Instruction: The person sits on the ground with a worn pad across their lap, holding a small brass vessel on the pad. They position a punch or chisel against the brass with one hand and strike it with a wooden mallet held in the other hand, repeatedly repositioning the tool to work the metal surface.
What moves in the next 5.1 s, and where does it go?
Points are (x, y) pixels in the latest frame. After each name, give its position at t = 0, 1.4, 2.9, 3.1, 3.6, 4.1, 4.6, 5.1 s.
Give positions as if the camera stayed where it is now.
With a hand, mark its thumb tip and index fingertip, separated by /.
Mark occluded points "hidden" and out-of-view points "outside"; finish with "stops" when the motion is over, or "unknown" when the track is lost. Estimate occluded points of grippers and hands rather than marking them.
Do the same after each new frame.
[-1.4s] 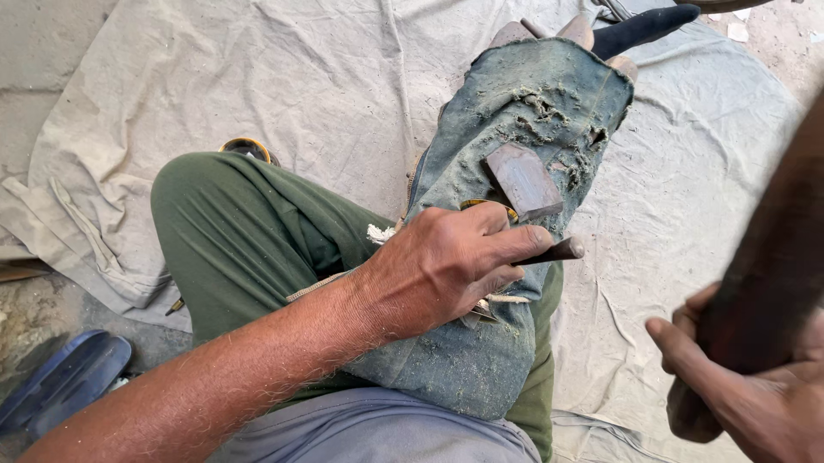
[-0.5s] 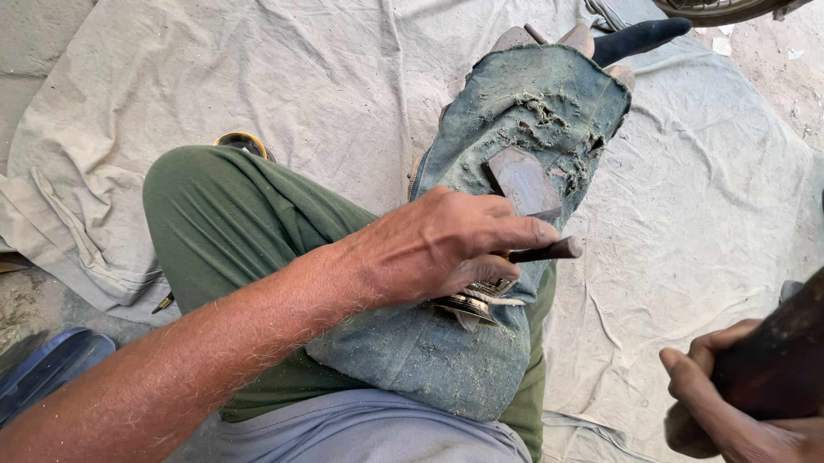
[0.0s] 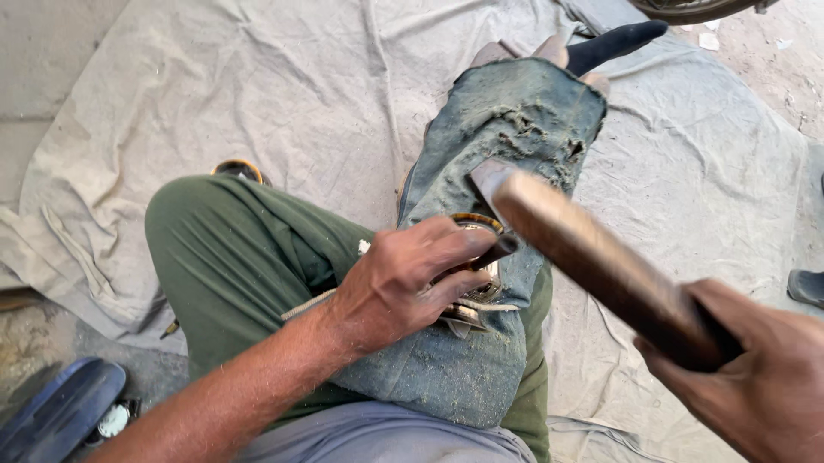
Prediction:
wooden mallet stick: (615, 273) (553, 342) (609, 324) (646, 302) (611, 283) (708, 313) (708, 252) (705, 239)
dark metal chisel: (487, 256) hidden (523, 244) (525, 242) (534, 249) (532, 253) (531, 241) (529, 242)
left hand: (484, 285)/(492, 244) (350, 354)/(341, 316) (509, 279)/(519, 243) (510, 278)/(529, 225) (510, 280)/(538, 241) (513, 280)/(542, 234) (505, 276)/(534, 228) (498, 277)/(526, 229)
right hand: (648, 352)/(677, 318) (528, 343)/(533, 336) (536, 379)/(552, 352) (573, 358)/(590, 327) (625, 343)/(629, 307) (657, 339)/(676, 302) (652, 348)/(671, 309) (652, 333)/(660, 291)

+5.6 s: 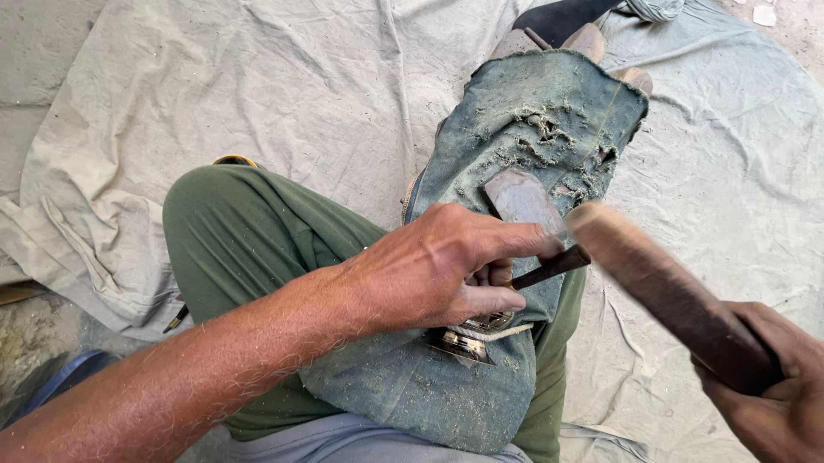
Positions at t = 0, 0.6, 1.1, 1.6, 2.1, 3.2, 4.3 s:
wooden mallet stick: (672, 298) (794, 361) outside (728, 288) (745, 260) (706, 254) outside
dark metal chisel: (547, 269) (545, 265) (544, 264) (539, 263) (530, 257) (509, 244) (481, 234)
left hand: (516, 304)/(554, 251) (525, 308)/(571, 237) (520, 306)/(567, 239) (515, 303)/(555, 235) (507, 298)/(547, 233) (495, 287)/(520, 227) (476, 277)/(486, 218)
right hand: (694, 364)/(698, 327) (714, 352)/(747, 312) (736, 360)/(748, 315) (763, 360)/(769, 310) (761, 337)/(779, 291) (779, 320)/(778, 274) (787, 279)/(784, 241)

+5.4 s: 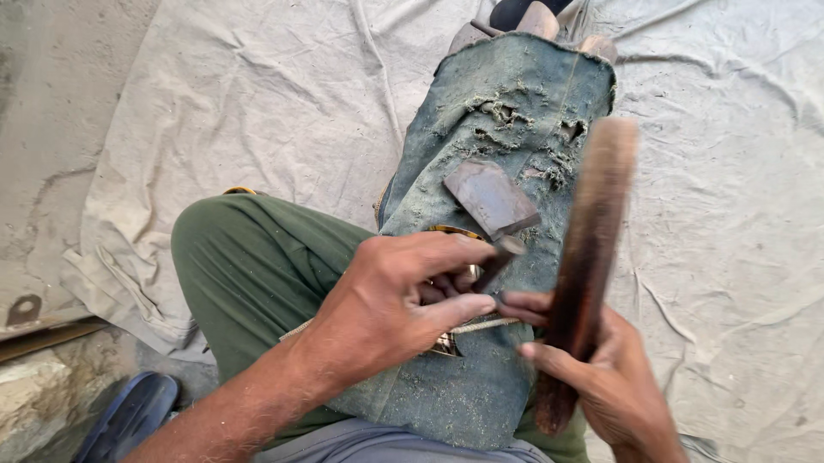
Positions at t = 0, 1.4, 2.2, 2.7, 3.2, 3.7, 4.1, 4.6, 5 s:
wooden mallet stick: (587, 273) (641, 295) (663, 292) (739, 309) (760, 326) (685, 299) (771, 357) (787, 306) (798, 275)
dark metal chisel: (493, 266) (538, 279) (536, 275) (538, 273) (533, 269) (530, 273) (525, 265) (530, 267) (526, 261)
left hand: (487, 309)/(496, 254) (507, 311)/(550, 261) (504, 310)/(555, 257) (501, 307)/(551, 256) (500, 303)/(550, 242) (509, 303)/(542, 259) (502, 305)/(551, 244) (496, 300)/(544, 241) (506, 301)/(549, 230)
right hand: (530, 351)/(538, 306) (622, 372)/(633, 322) (637, 377)/(647, 333) (648, 370)/(671, 336) (669, 374)/(695, 334) (686, 381)/(708, 348) (705, 373)/(725, 332) (692, 378)/(710, 336) (698, 370)/(729, 329)

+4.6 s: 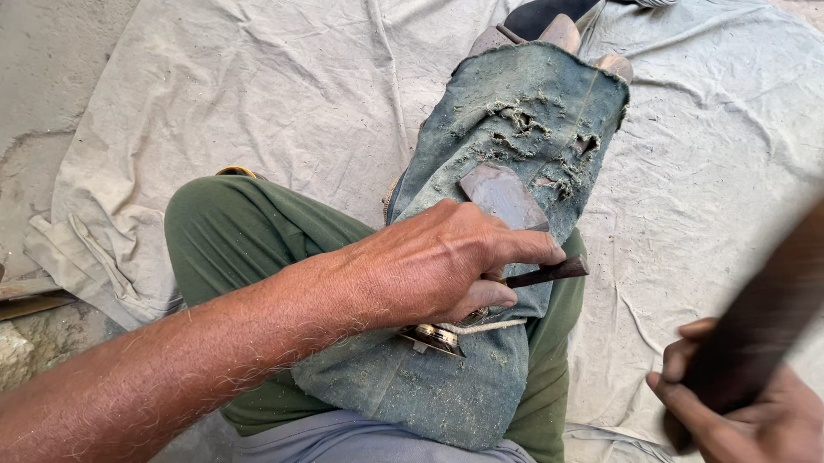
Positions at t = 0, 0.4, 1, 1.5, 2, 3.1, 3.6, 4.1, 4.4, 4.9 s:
wooden mallet stick: (757, 328) (770, 300) (767, 352) (778, 345) (710, 265) (815, 274) (808, 325) (812, 327) (788, 243) (721, 256)
dark metal chisel: (542, 275) (540, 269) (537, 266) (533, 264) (526, 261) (516, 255) (510, 254) (507, 251) (497, 249) (494, 247)
left hand: (505, 304)/(557, 251) (516, 306)/(565, 241) (508, 303)/(556, 242) (506, 302)/(552, 238) (501, 300)/(545, 234) (492, 297)/(536, 231) (486, 297)/(533, 228) (484, 292)/(527, 227) (479, 289)/(515, 218) (473, 289)/(511, 223)
right hand: (665, 388)/(686, 350) (672, 382)/(703, 345) (672, 364)/(697, 343) (689, 361)/(724, 315) (677, 359)/(698, 312) (714, 347)/(748, 302) (714, 338)/(731, 284) (721, 340)/(751, 287) (735, 336)/(754, 286) (745, 321)/(778, 264)

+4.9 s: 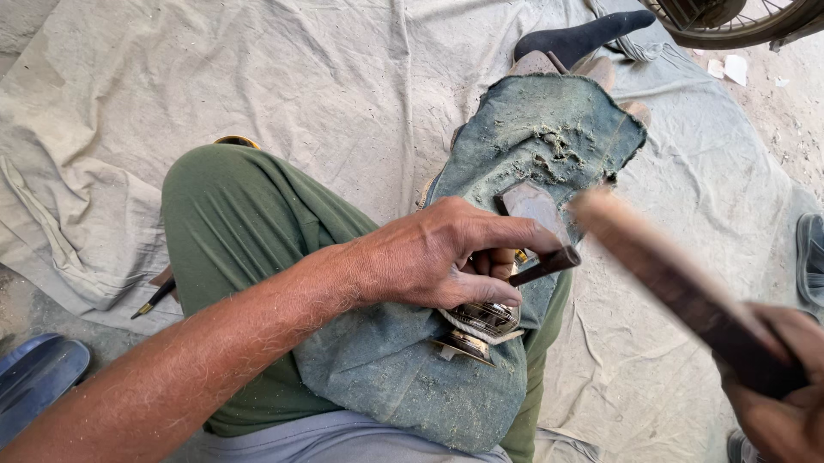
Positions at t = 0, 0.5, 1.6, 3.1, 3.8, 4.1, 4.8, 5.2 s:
wooden mallet stick: (689, 293) (676, 286) (703, 296) (533, 354) (544, 351) (515, 349) (552, 375) (564, 375)
dark metal chisel: (541, 269) (534, 265) (566, 279) (448, 327) (437, 309) (530, 336) (566, 305) (573, 315)
left hand: (512, 306)/(562, 249) (512, 300)/(554, 244) (544, 312)/(580, 262) (441, 334)/(455, 319) (428, 323)/(449, 301) (519, 353)/(540, 324) (554, 305)/(573, 301) (552, 311)/(580, 310)
right hand: (701, 350)/(733, 306) (717, 351)/(747, 315) (646, 377)/(674, 362) (523, 402)/(552, 367) (522, 379)/(542, 342) (481, 403)/(528, 354) (494, 410)/(512, 385) (510, 407)/(528, 387)

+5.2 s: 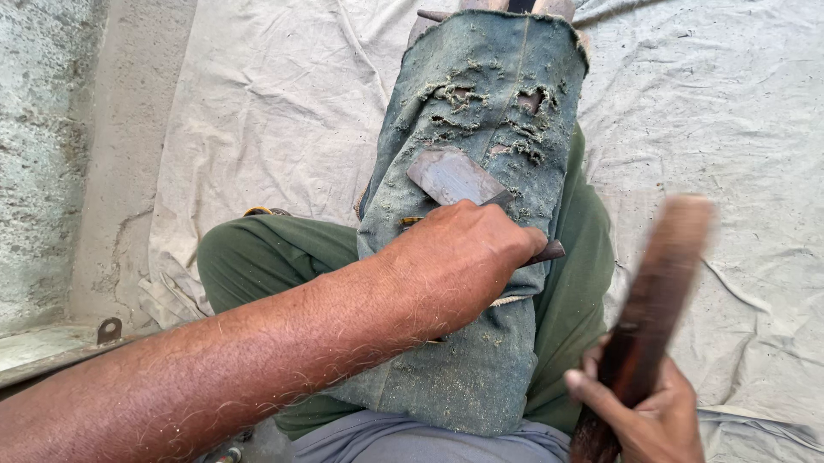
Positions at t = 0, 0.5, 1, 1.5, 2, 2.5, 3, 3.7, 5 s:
wooden mallet stick: (646, 328) (688, 323) (674, 317) (626, 321) (649, 317) (682, 305) (738, 282) (749, 263) (775, 223)
dark metal chisel: (541, 255) (544, 266) (540, 260) (533, 261) (528, 260) (523, 252) (515, 252) (503, 244) (486, 239)
left hand: (505, 260)/(554, 246) (518, 270)/(540, 262) (518, 262)/(547, 256) (509, 262)/(531, 260) (500, 257)/(542, 250) (488, 258)/(536, 241) (488, 279)/(529, 237) (472, 274)/(520, 217) (466, 280)/(496, 211)
right hand: (579, 380)/(603, 352) (605, 376)/(625, 355) (610, 384)/(628, 371) (591, 388)/(613, 371) (597, 367)/(616, 353) (614, 352)/(631, 335) (640, 328)/(670, 305) (641, 320)/(661, 309) (671, 305)/(699, 283)

